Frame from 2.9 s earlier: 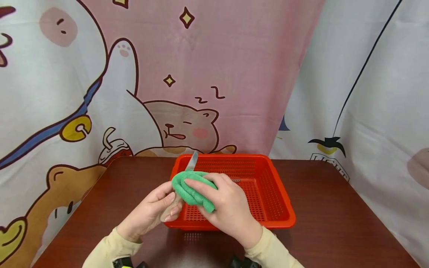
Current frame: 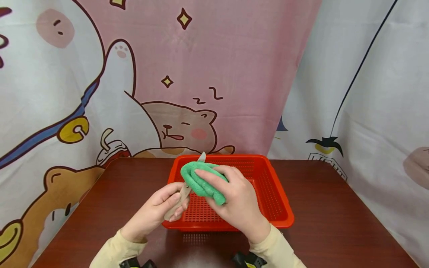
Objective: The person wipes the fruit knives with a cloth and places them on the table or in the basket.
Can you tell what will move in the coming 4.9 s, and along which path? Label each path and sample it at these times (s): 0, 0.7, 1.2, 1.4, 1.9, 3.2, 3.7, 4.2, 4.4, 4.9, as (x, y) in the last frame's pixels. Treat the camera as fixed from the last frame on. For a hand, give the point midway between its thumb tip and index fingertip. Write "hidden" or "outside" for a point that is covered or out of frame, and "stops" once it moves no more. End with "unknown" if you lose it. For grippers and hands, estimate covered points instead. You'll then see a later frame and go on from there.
fruit knife with pale handle: (186, 186) (194, 186) (189, 175) (192, 173) (199, 175) (204, 183) (200, 174) (198, 163) (200, 163) (208, 165)
green cloth: (203, 181) (222, 170) (231, 168) (223, 174) (209, 185) (236, 168) (254, 166) (258, 169) (258, 169) (229, 179)
left hand: (190, 197) (196, 197) (192, 186) (195, 184) (203, 186) (204, 195) (202, 185) (198, 171) (198, 170) (203, 169)
right hand: (206, 184) (225, 171) (233, 171) (225, 178) (211, 188) (240, 170) (257, 166) (262, 168) (261, 169) (233, 182)

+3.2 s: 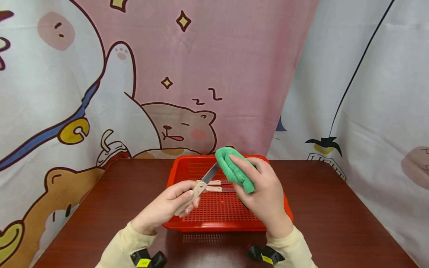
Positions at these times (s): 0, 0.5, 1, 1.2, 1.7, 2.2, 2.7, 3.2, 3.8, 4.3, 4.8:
fruit knife with pale handle: (203, 183) (199, 174) (198, 163) (199, 163) (207, 165) (214, 164) stops
green cloth: (235, 168) (253, 166) (256, 168) (256, 168) (228, 179) (225, 181) (236, 174) (247, 170) (257, 168) (229, 179) (224, 180)
left hand: (204, 194) (201, 185) (198, 171) (197, 170) (202, 169) (210, 171) (209, 171) (209, 172) (206, 171) (209, 172) (211, 174)
right hand: (238, 170) (256, 165) (261, 167) (260, 169) (232, 181) (228, 182) (241, 175) (251, 171) (260, 167) (233, 180) (228, 182)

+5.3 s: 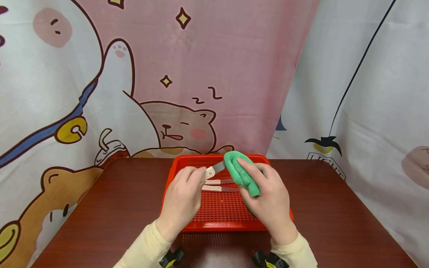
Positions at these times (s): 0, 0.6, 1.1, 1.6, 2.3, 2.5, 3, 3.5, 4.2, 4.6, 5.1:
fruit knife with pale handle: (213, 170) (213, 169) (214, 168) (222, 163) (226, 167) (226, 167) (225, 163) (223, 169) (223, 188) (222, 192) (220, 197)
green cloth: (241, 172) (257, 169) (272, 167) (232, 178) (255, 171) (265, 171) (296, 176) (304, 185) (303, 189) stops
left hand: (209, 175) (209, 175) (209, 172) (217, 169) (221, 172) (222, 172) (220, 169) (220, 173) (224, 190) (222, 193) (221, 188)
right hand: (245, 174) (261, 167) (274, 165) (235, 179) (258, 173) (269, 170) (298, 171) (307, 179) (307, 182) stops

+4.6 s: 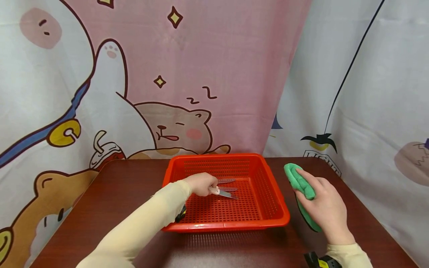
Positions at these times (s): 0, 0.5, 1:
left hand: (218, 193) (217, 188) (208, 176)

